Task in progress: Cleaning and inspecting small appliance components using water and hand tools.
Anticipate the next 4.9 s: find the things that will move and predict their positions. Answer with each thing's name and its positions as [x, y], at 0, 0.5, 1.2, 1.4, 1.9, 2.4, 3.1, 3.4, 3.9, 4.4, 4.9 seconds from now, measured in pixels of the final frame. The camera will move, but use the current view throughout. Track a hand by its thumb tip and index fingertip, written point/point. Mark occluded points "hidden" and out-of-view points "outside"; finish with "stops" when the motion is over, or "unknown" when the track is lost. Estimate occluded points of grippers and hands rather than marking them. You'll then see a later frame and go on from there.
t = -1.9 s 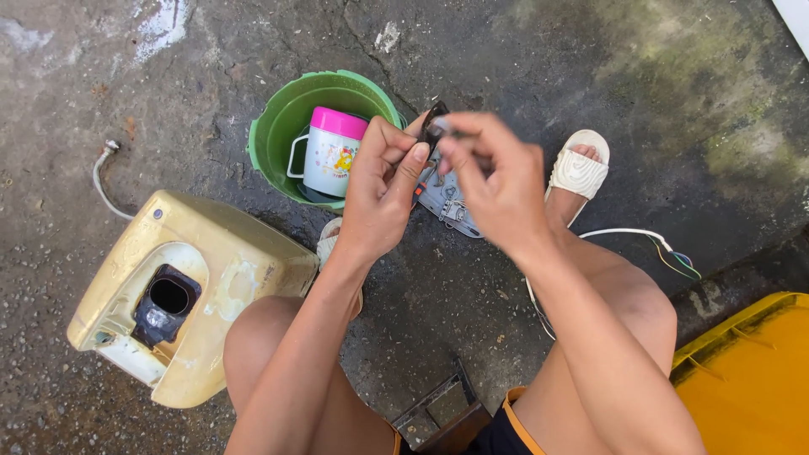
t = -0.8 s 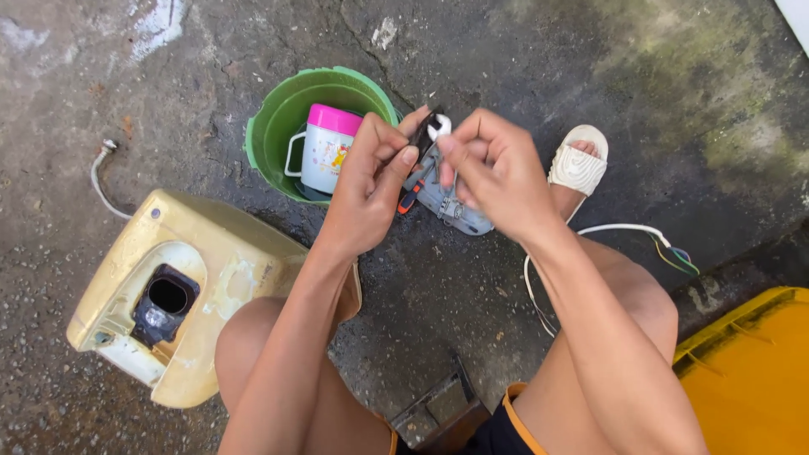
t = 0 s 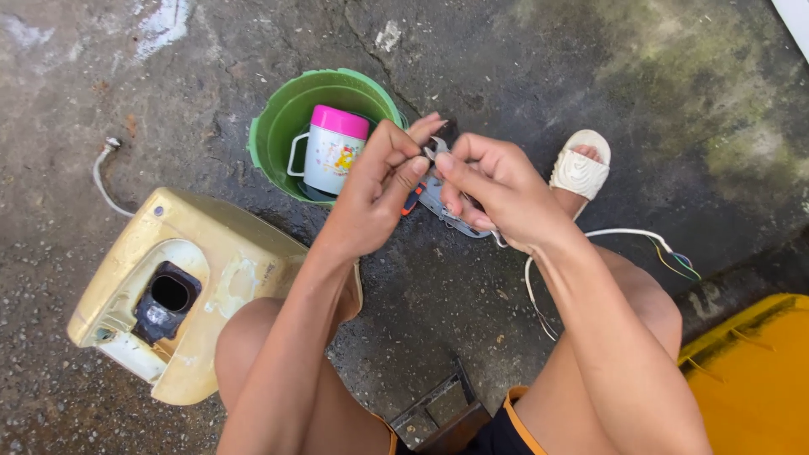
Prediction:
black rubber gasket ring: [423, 154] [430, 150] [401, 138] [410, 134] [408, 133] [407, 135] [417, 141] [418, 137] [413, 136] [417, 136] [421, 139]
silver open-end wrench: [463, 187] [491, 150] [455, 150] [477, 147] [492, 162] [446, 155] [448, 162] [472, 159] [518, 159] [524, 237] [443, 162]
left hand: [423, 159]/[420, 163] [406, 151]/[409, 156] [421, 144]/[420, 124] [418, 148]/[420, 116] [412, 146]/[421, 114] [419, 147]/[426, 110] [421, 147]/[429, 109] [417, 143]/[429, 108] [416, 141]/[425, 107] [415, 141]/[426, 104] [421, 146]/[430, 110]
right hand: [443, 155]/[451, 181] [486, 123]/[469, 143] [452, 160]/[438, 150] [473, 155]/[448, 143] [478, 172]/[457, 190] [449, 174]/[439, 190] [451, 182]/[441, 201] [459, 182]/[448, 196] [482, 194]/[465, 195] [483, 220]/[458, 225] [438, 183]/[431, 195]

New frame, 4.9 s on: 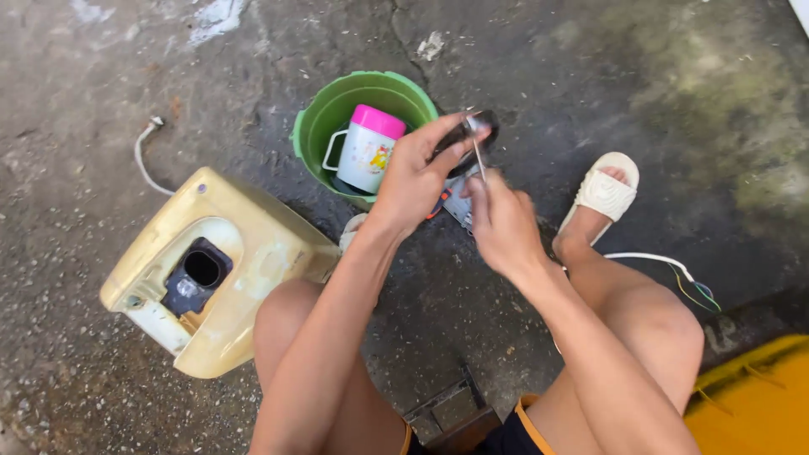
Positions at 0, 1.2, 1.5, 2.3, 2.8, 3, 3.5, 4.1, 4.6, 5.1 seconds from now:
black rubber gasket ring: [465, 142] [457, 149] [476, 152] [498, 180] [501, 158] [502, 153] [505, 161] stops
silver open-end wrench: [482, 166] [555, 135] [522, 156] [546, 163] [567, 152] [592, 146] [574, 165] [545, 177] [528, 184] [561, 171]
left hand: [464, 149]/[478, 115] [433, 105]/[454, 107] [448, 113]/[473, 117] [500, 142]/[517, 137] [522, 189]/[521, 125] [520, 173]/[522, 137] [522, 166]/[528, 146] [514, 169]/[524, 152] [508, 170]/[522, 153] [513, 171]/[527, 139]
right hand: [476, 185]/[466, 197] [538, 150]/[514, 146] [491, 167]/[491, 163] [507, 197]/[517, 140] [531, 172]/[538, 129] [557, 161]/[554, 143] [536, 170]/[540, 155] [544, 165]/[534, 162] stops

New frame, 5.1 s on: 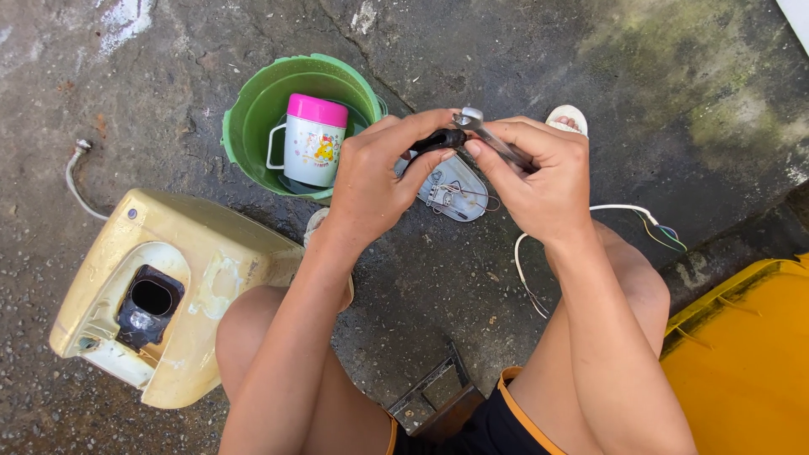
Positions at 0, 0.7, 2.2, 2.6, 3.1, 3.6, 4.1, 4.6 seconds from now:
black rubber gasket ring: [439, 140] [449, 143] [434, 140] [434, 137] [424, 132] stops
silver open-end wrench: [498, 144] [464, 159] [513, 127] [508, 111] [508, 115] [507, 119] [523, 110] [515, 118]
left hand: [446, 151]/[453, 114] [444, 149]/[452, 136] [444, 136]/[453, 120] [445, 142]/[445, 123] [448, 146]/[439, 122] [451, 140]/[438, 117] [450, 134]/[445, 103] [451, 131]/[450, 107]
right hand: [475, 136]/[470, 137] [483, 127]/[466, 124] [470, 142]/[481, 125] [470, 136]/[480, 122] [465, 133]/[479, 119] [471, 127]/[479, 120] [482, 127]/[488, 114] [472, 128]/[482, 117]

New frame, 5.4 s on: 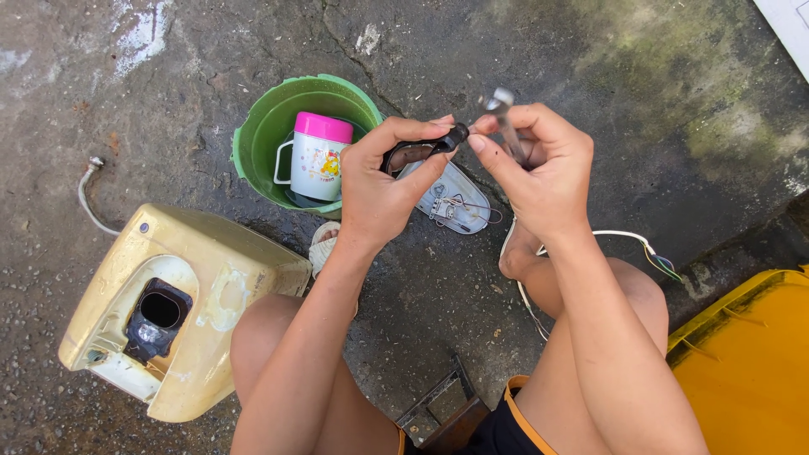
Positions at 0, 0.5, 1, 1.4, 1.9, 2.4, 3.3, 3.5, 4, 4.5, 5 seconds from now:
black rubber gasket ring: [425, 148] [426, 147] [438, 141] [435, 146] [430, 141] [431, 159] [433, 147] [441, 145] [446, 155] [447, 162] [451, 170]
silver open-end wrench: [511, 136] [498, 136] [497, 121] [501, 115] [498, 115] [494, 124] [496, 138] [493, 138] [495, 140] [495, 142] [498, 147]
left hand: [452, 151]/[444, 132] [444, 149]/[442, 134] [450, 143]/[445, 129] [447, 137]/[451, 133] [457, 146]/[448, 115] [461, 167]/[447, 117] [448, 150]/[450, 131] [444, 148]/[449, 132] [440, 155]/[453, 144] [440, 162]/[453, 153] [443, 170]/[456, 159]
right hand: [478, 135]/[484, 126] [474, 137]/[475, 134] [479, 127]/[468, 126] [472, 135]/[469, 131] [478, 133]/[469, 125] [472, 149]/[469, 143] [466, 147]/[468, 138] [467, 145]/[469, 139] [470, 155]/[469, 150] [468, 164]/[470, 157] [470, 172]/[472, 165]

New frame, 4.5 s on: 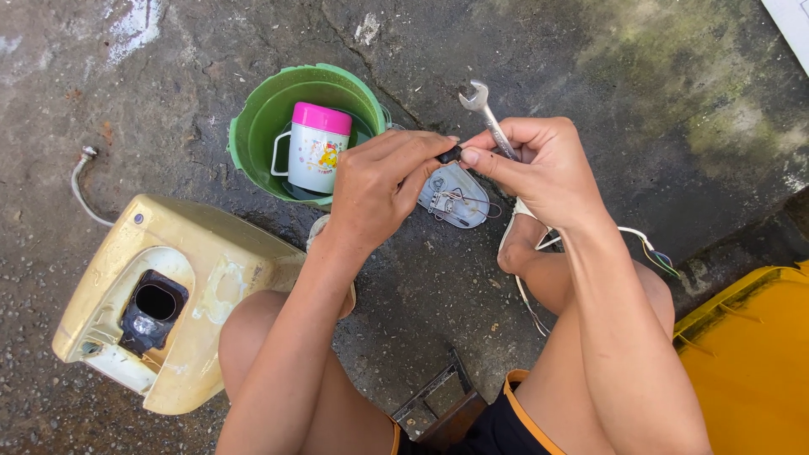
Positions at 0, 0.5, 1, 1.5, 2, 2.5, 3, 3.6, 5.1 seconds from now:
black rubber gasket ring: [449, 154] [453, 162] [454, 161] [457, 164] [440, 143] [240, 114] [271, 129] hidden [356, 99]
silver open-end wrench: [498, 134] [500, 139] [504, 133] [503, 136] [505, 125] [417, 148] [378, 205] [364, 190] [461, 151]
left hand: [441, 154]/[455, 145] [445, 162]/[458, 151] [446, 162]/[460, 147] [449, 166]/[462, 154] [456, 156]/[455, 124] [197, 85]/[210, 58] [283, 121]/[279, 117] [375, 222]/[376, 226] [365, 117]/[360, 73]
right hand: [470, 156]/[472, 149] [472, 165]/[474, 158] [479, 167]/[479, 158] [477, 170]/[478, 160] [479, 137]/[473, 141] [411, 162]/[399, 157] [388, 202]/[389, 196] [378, 173]/[386, 181] [470, 167]/[455, 157]

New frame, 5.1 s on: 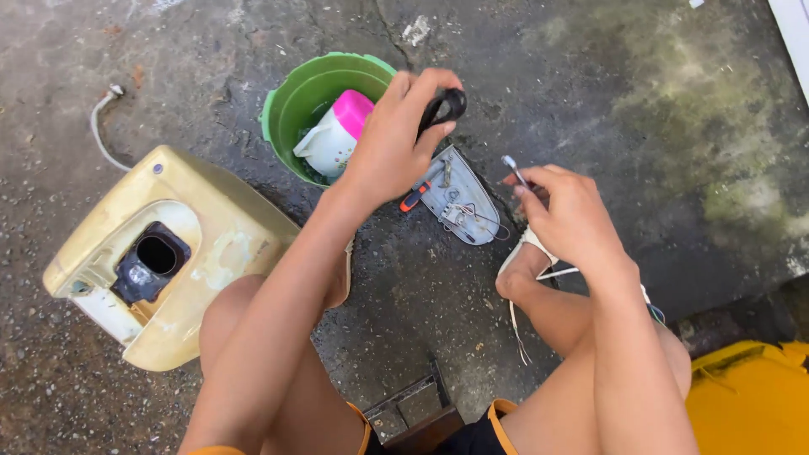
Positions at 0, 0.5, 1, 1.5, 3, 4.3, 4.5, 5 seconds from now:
black rubber gasket ring: [441, 111] [458, 118] [455, 122] [378, 74] [359, 82] [364, 91] [416, 150] [479, 172]
silver open-end wrench: [522, 181] [537, 160] [540, 148] [517, 149] [486, 151] [447, 190] hidden hidden
orange and blue screwdriver: [417, 195] [417, 195] [417, 195] [417, 195] [417, 195] [425, 211] [457, 172] [553, 149]
left hand: [443, 129]/[455, 88] [474, 125]/[473, 111] [477, 109]/[465, 144] [397, 71]/[395, 48] [366, 46]/[370, 50] [387, 71]/[374, 76] [432, 157]/[413, 154] [504, 193]/[508, 171]
right hand: [528, 198]/[514, 185] [541, 180]/[527, 166] [537, 166]/[525, 152] [521, 166]/[513, 157] [489, 161]/[486, 161] [434, 222]/[430, 220] [449, 192]/[460, 187] [591, 116]/[546, 115]

